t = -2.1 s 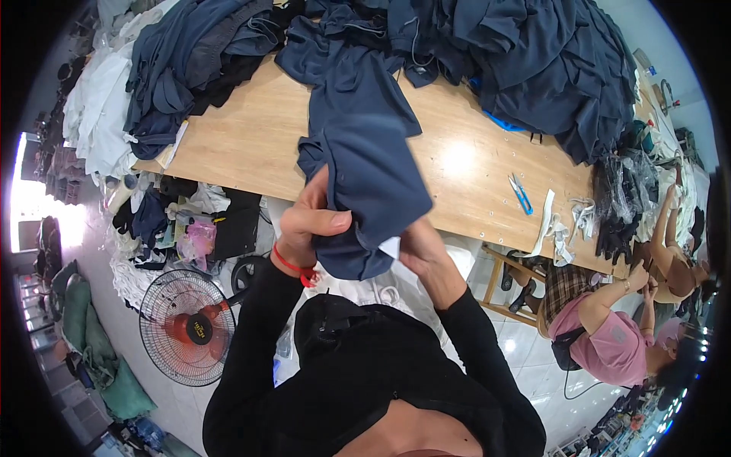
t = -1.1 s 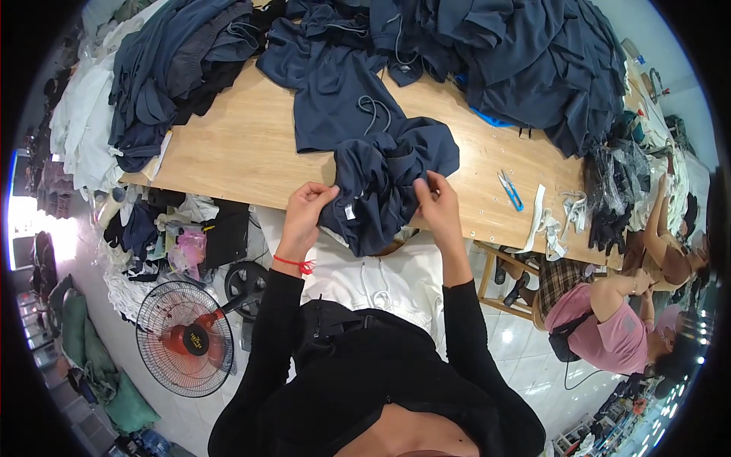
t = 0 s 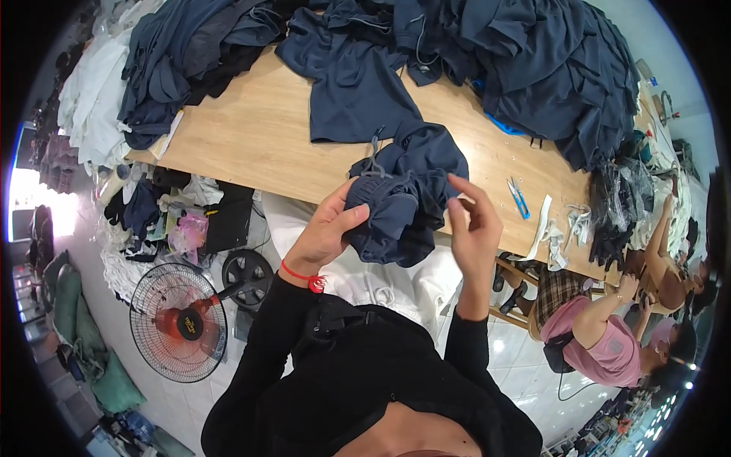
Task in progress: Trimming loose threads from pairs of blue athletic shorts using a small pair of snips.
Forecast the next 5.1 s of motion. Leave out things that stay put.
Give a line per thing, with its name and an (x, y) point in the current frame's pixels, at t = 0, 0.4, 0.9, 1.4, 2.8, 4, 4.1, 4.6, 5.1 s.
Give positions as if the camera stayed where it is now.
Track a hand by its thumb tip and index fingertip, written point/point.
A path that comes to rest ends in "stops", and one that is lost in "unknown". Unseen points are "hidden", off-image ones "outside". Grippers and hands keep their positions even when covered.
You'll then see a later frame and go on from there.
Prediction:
navy athletic shorts with drawstring: (405, 192) (400, 195) (403, 192) (392, 188) (414, 113) (381, 147) stops
left hand: (364, 207)/(378, 180) (343, 199)/(373, 188) (359, 208)/(373, 193) (355, 201)/(369, 189) (275, 94)/(272, 39) (328, 217)/(343, 189) (331, 215)/(349, 187) (322, 220)/(332, 180) (325, 205)/(336, 171)
right hand: (447, 203)/(453, 181) (416, 223)/(423, 211) (421, 238)/(427, 233) (356, 274)/(346, 262) (580, 140)/(597, 105) (473, 198)/(471, 191) (423, 224)/(413, 222) (387, 218)/(394, 217) (401, 223)/(411, 186)

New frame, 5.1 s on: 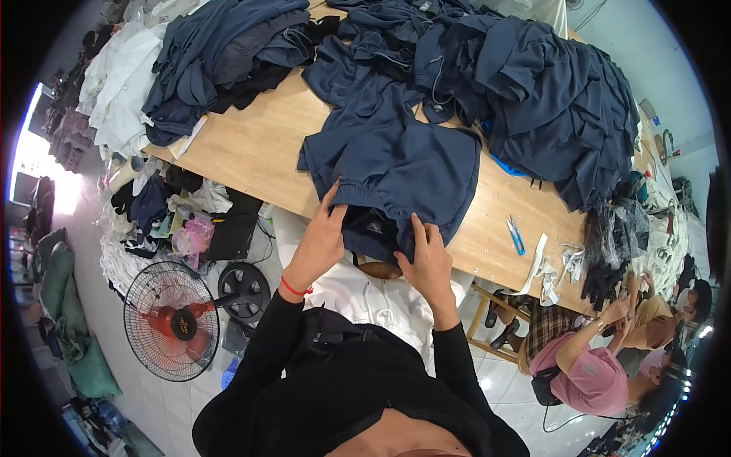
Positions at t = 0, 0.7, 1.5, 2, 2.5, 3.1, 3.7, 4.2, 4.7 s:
navy athletic shorts with drawstring: (394, 183) (418, 230) (215, 45) stops
navy athletic shorts with logo: (361, 87) (361, 87) (361, 87) (358, 96) (373, 115) (391, 184) (412, 206) (428, 150) (417, 152)
left hand: (336, 228)/(351, 198) (277, 165)/(308, 143) (240, 106)/(227, 99) (335, 151)/(321, 131) (372, 208)/(368, 206) (403, 227)/(399, 215) (341, 132)/(332, 130) (329, 184)/(335, 183) (360, 205)/(358, 197)
right hand: (403, 254)/(416, 220) (579, 237)/(588, 201) (403, 264)/(409, 229) (400, 265)/(405, 228) (399, 267)/(407, 229) (437, 252)/(458, 237) (500, 223)/(506, 209) (504, 240)/(508, 229) (441, 236)/(447, 222)

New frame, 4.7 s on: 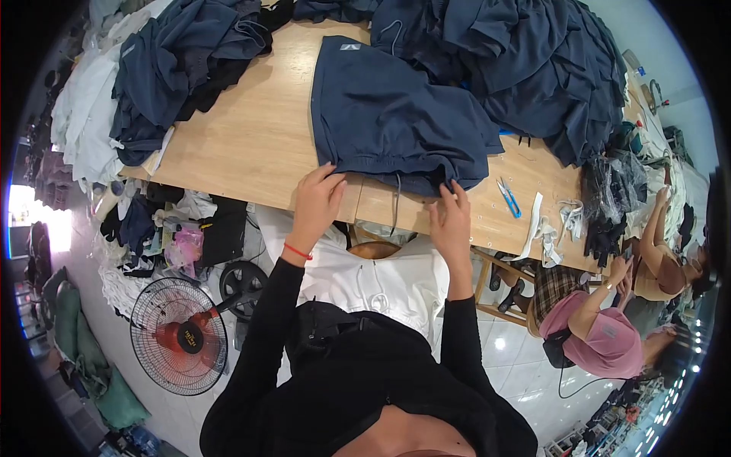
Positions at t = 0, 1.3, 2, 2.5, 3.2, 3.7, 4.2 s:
navy athletic shorts with logo: (394, 123) (395, 150) (396, 152) (390, 151) (386, 155) (392, 168) (415, 79)
left hand: (343, 186)/(340, 177) (352, 206)/(361, 200) (350, 225)/(369, 184) (330, 229)/(347, 195) (315, 212)/(306, 197) (258, 201)/(247, 187) (252, 37)/(244, 8)
right hand: (433, 207)/(437, 192) (411, 226)/(413, 221) (411, 184)/(411, 175) (427, 228)/(431, 226) (450, 216)/(453, 206) (530, 210)/(543, 206) (562, 124)/(586, 99)

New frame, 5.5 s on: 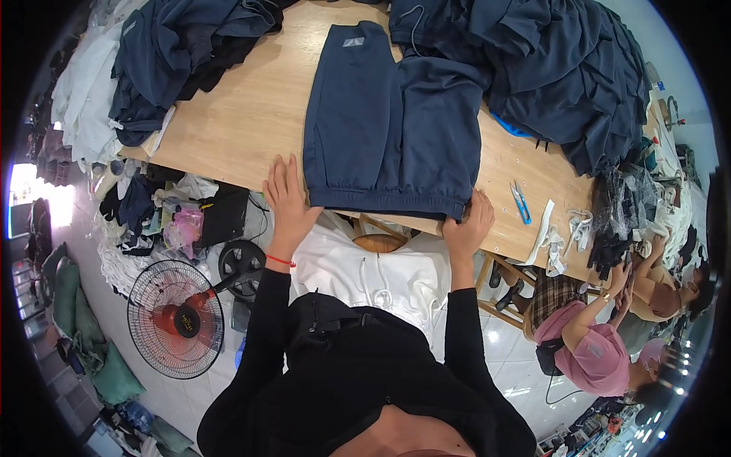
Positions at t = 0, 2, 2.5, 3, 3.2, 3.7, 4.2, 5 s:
navy athletic shorts with logo: (394, 128) (384, 142) (386, 141) stops
left hand: (318, 198)/(294, 155) (303, 217)/(290, 185) (318, 212)/(289, 171) (322, 211)/(290, 170) (324, 211)/(291, 170) (322, 210)/(292, 168) stops
right hand: (458, 211)/(474, 190) (450, 232)/(467, 210) (452, 218)/(474, 192) (458, 223)/(471, 202) stops

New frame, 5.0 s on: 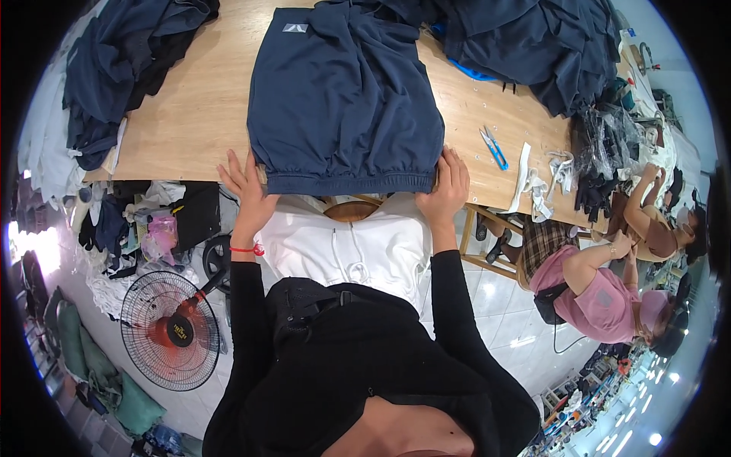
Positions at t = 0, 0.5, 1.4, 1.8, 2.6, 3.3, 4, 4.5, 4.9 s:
navy athletic shorts with logo: (345, 103) (341, 104) (335, 112) (337, 170) (338, 155) (330, 173) (325, 173) (333, 143) (333, 137)
left hand: (282, 185)/(251, 151) (280, 188)/(249, 153) (270, 165)/(278, 153) (226, 179)/(236, 174) (184, 180)/(230, 161) (179, 177)/(226, 158) (166, 188)/(214, 151) (277, 122)/(273, 120) (280, 117)/(276, 115)
right hand: (429, 179)/(440, 155) (427, 177)/(438, 155) (431, 177)/(425, 168) (497, 174)/(491, 150) (519, 180)/(510, 174) (519, 180)/(510, 176) (532, 191)/(498, 164) (428, 121)/(436, 106) (372, 97)/(378, 98)

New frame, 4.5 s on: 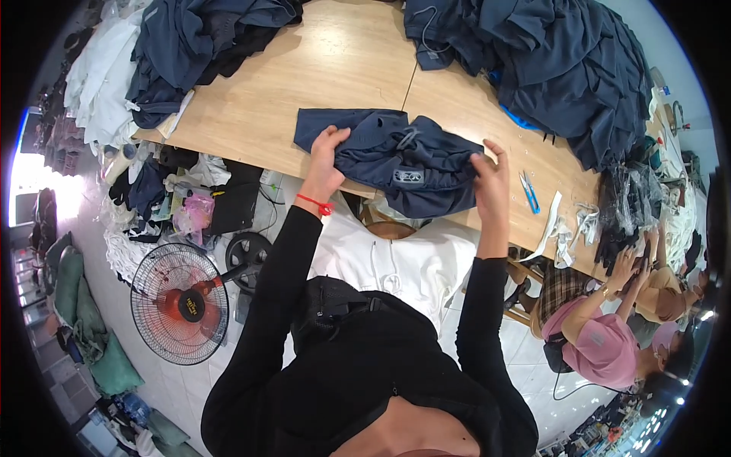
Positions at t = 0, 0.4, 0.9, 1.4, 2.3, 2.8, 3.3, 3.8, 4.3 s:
blue thread snips: (529, 193) (529, 193) (529, 193) (529, 193) (507, 204) (421, 255) (508, 225) (474, 225) (451, 246)
left hand: (346, 131)/(341, 128) (348, 127)/(344, 124) (343, 179)/(353, 171) (383, 165)/(394, 160) (389, 198)/(391, 166) (399, 216)/(396, 168) (394, 211)/(394, 164) (398, 210)/(389, 174) (403, 213)/(385, 177)
right hand: (477, 157)/(485, 145) (435, 127)/(439, 129) (490, 225)/(495, 217) (423, 174)/(423, 170) (512, 204)/(508, 194) (416, 213)/(423, 200) (485, 195)/(485, 199) (457, 186)/(457, 188) (426, 211)/(438, 204)

